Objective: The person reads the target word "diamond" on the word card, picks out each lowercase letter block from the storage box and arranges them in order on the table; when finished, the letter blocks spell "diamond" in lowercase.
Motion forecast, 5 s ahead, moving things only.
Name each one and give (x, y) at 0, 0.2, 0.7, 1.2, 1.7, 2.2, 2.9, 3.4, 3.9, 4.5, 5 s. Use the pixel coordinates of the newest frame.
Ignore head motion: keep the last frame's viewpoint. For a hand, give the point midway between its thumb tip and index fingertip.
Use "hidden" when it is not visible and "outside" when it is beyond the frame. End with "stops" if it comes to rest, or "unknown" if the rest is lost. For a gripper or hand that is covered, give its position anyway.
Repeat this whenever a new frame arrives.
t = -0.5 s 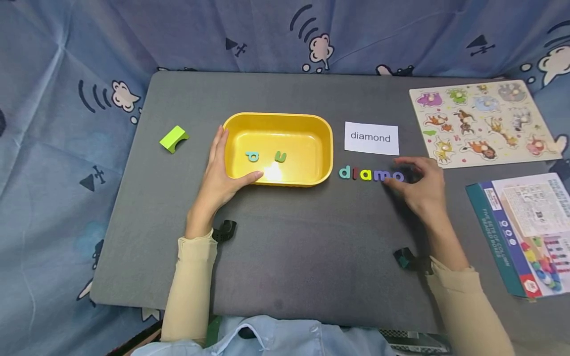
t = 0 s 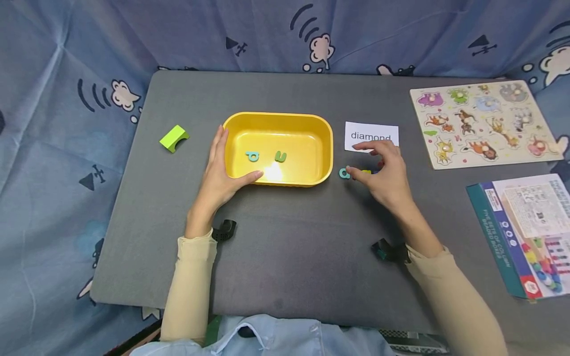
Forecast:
green letter n: (281, 156) (281, 156) (281, 156) (281, 156) (280, 157) (282, 158) (319, 152) (366, 158) (382, 167) (412, 175) (413, 177)
right hand: (360, 159) (342, 157) (300, 160) (292, 159) (289, 158) (289, 159) (325, 153) (371, 155) (387, 166) (416, 175) (417, 178)

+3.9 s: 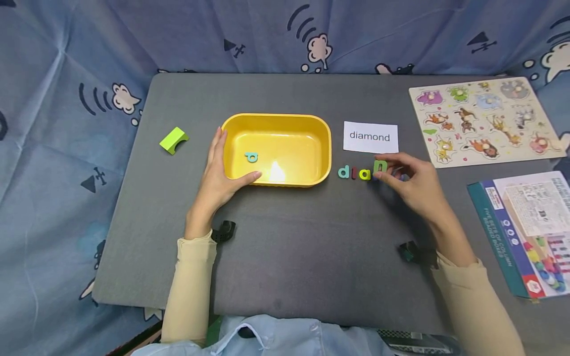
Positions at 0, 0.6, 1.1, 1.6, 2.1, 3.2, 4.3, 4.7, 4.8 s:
green letter n: (380, 166) (411, 174) (412, 176) (410, 176) (407, 177) hidden (410, 178) stops
right hand: (386, 165) (415, 174) (417, 177) (416, 178) (413, 178) (357, 163) (269, 161) (262, 157) (262, 156)

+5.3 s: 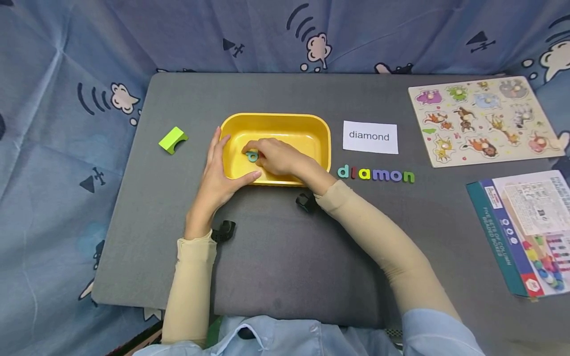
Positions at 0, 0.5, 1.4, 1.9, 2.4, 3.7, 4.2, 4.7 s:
teal letter d: (252, 156) (257, 159) (285, 143) (340, 140) (372, 156) (423, 178) stops
right hand: (261, 156) (267, 159) (294, 145) (345, 144) (377, 159) (429, 181) stops

